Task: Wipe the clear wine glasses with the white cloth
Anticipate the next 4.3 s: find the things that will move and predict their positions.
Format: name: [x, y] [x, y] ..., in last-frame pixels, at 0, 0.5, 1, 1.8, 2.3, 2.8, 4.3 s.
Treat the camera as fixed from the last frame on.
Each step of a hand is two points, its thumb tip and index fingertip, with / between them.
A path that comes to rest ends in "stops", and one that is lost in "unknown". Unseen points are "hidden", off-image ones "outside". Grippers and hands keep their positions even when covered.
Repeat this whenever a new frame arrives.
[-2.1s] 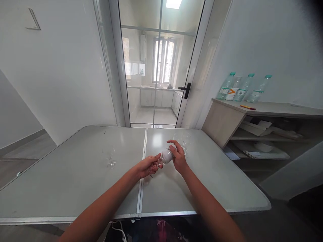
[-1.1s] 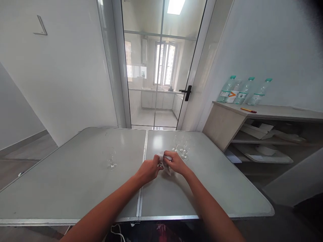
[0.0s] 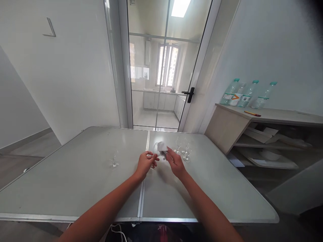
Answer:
white cloth: [162, 149] [164, 158] [167, 150] [165, 157] [162, 153] [167, 149] [171, 163]
clear wine glass: [157, 151] [162, 161] [163, 157] [162, 160] [160, 155] [159, 155] [168, 165]
left hand: [158, 154]/[153, 155] [163, 169]/[163, 167] [164, 161]/[155, 160] [162, 167]/[160, 166] [161, 155]/[157, 158] [163, 158]/[159, 162] [164, 171]/[167, 167]
right hand: [166, 154]/[161, 149] [165, 155]/[161, 159] [173, 149]/[168, 145] [167, 156]/[164, 155] [170, 150]/[163, 144] [163, 162]/[155, 154] [169, 153]/[165, 158]

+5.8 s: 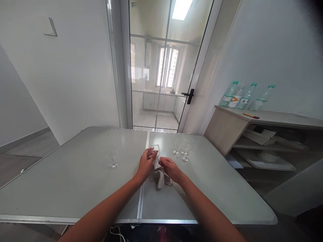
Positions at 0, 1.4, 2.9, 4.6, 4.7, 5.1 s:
white cloth: [161, 175] [161, 174] [164, 173] [174, 175] stops
clear wine glass: [155, 155] [156, 155] [155, 155] [179, 151] stops
left hand: [156, 152]/[155, 149] [162, 157]/[156, 150] [160, 157]/[153, 148] [146, 149]/[147, 145] [137, 146]/[138, 145] [86, 148]/[84, 146]
right hand: [160, 161]/[160, 165] [157, 166]/[159, 166] [163, 164]/[157, 159] [172, 169]/[171, 161] unknown

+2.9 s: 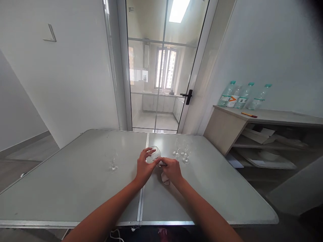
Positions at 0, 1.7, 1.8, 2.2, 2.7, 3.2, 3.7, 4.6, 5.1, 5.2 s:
white cloth: [165, 175] [174, 176] [174, 176] [176, 176] [179, 179] [168, 174] [165, 165] [162, 159] stops
clear wine glass: [154, 157] [179, 151] stops
clear wine glass: [113, 161] [113, 161] [113, 161] [113, 161] [113, 161] [110, 152] [155, 157] [158, 162] stops
left hand: [160, 158]/[153, 150] [145, 150]/[146, 147] [136, 148]/[137, 146] [86, 151]/[84, 149] [113, 159]/[97, 147] [109, 147]/[105, 143] [157, 158]/[156, 148] [160, 166]/[159, 156] stops
right hand: [163, 165]/[157, 161] [173, 170]/[171, 162] unknown

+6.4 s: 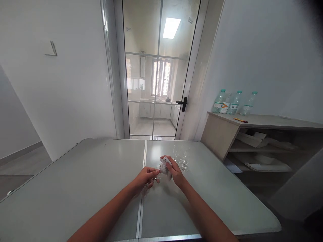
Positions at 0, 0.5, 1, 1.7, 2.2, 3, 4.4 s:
white cloth: [165, 166] [165, 170] [164, 169] [158, 168] [162, 170] [164, 172] [166, 172]
left hand: [160, 171]/[163, 176] [159, 177]/[157, 165] [158, 170]/[157, 180] [158, 177]/[157, 166] [158, 171]/[156, 180] [158, 179]/[158, 167] [161, 174]/[160, 181]
right hand: [167, 162]/[162, 159] [167, 159]/[162, 158] [165, 162]/[160, 161] [161, 164]/[157, 162] [162, 165]/[158, 165] [164, 162]/[161, 163] [165, 164]/[161, 163]

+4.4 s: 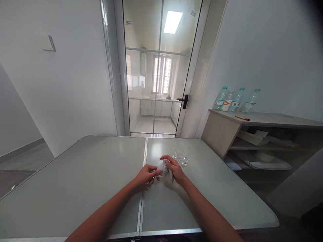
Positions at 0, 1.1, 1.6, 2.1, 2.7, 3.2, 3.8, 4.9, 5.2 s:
white cloth: [166, 169] [164, 168] [160, 162] [165, 168] [160, 156] [165, 168] [159, 157] [160, 156] [162, 168]
clear wine glass: [160, 173] [159, 173] [156, 169] [161, 169] [157, 161] [162, 172] [156, 161] [156, 161] [158, 174]
left hand: [161, 171]/[160, 177] [160, 168]/[160, 175] [159, 175]/[156, 165] [160, 175]/[153, 170] [157, 167]/[151, 169] [162, 179]/[155, 176] [154, 162]/[147, 168] [155, 164]/[149, 170] [160, 179]/[157, 181]
right hand: [166, 161]/[161, 160] [164, 162]/[160, 163] [163, 166]/[159, 160] [169, 156]/[162, 158] [159, 168]/[154, 160] [168, 157]/[162, 161] [161, 166]/[158, 161] [160, 166]/[160, 165] [160, 168]/[158, 167]

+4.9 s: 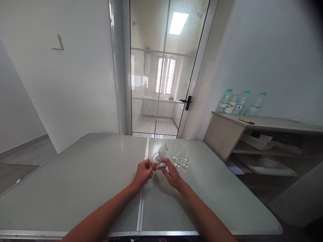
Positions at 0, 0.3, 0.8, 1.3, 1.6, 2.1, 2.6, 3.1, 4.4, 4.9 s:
white cloth: [162, 157] [163, 168] [164, 168] [161, 160] [160, 162] [160, 166] [158, 170] [160, 169] [163, 166] [162, 166]
clear wine glass: [157, 161] [159, 174] [160, 163] [159, 163] [154, 164] [154, 165] [154, 163] [154, 164] [154, 162] [154, 160]
left hand: [157, 164]/[150, 169] [161, 179]/[158, 181] [157, 164]/[153, 171] [157, 163]/[158, 170] [155, 162]/[160, 168] [158, 164]/[157, 165] [155, 163]/[154, 159] [155, 162]/[154, 159] [157, 164]/[153, 156] [156, 166]/[154, 155]
right hand: [162, 166]/[161, 165] [161, 168]/[160, 167] [169, 157]/[164, 156] [164, 162]/[164, 152] [159, 169]/[160, 155] [161, 173]/[158, 161] [160, 167]/[160, 167] [160, 170]/[160, 168] [160, 168]/[160, 166] [162, 166]/[161, 165]

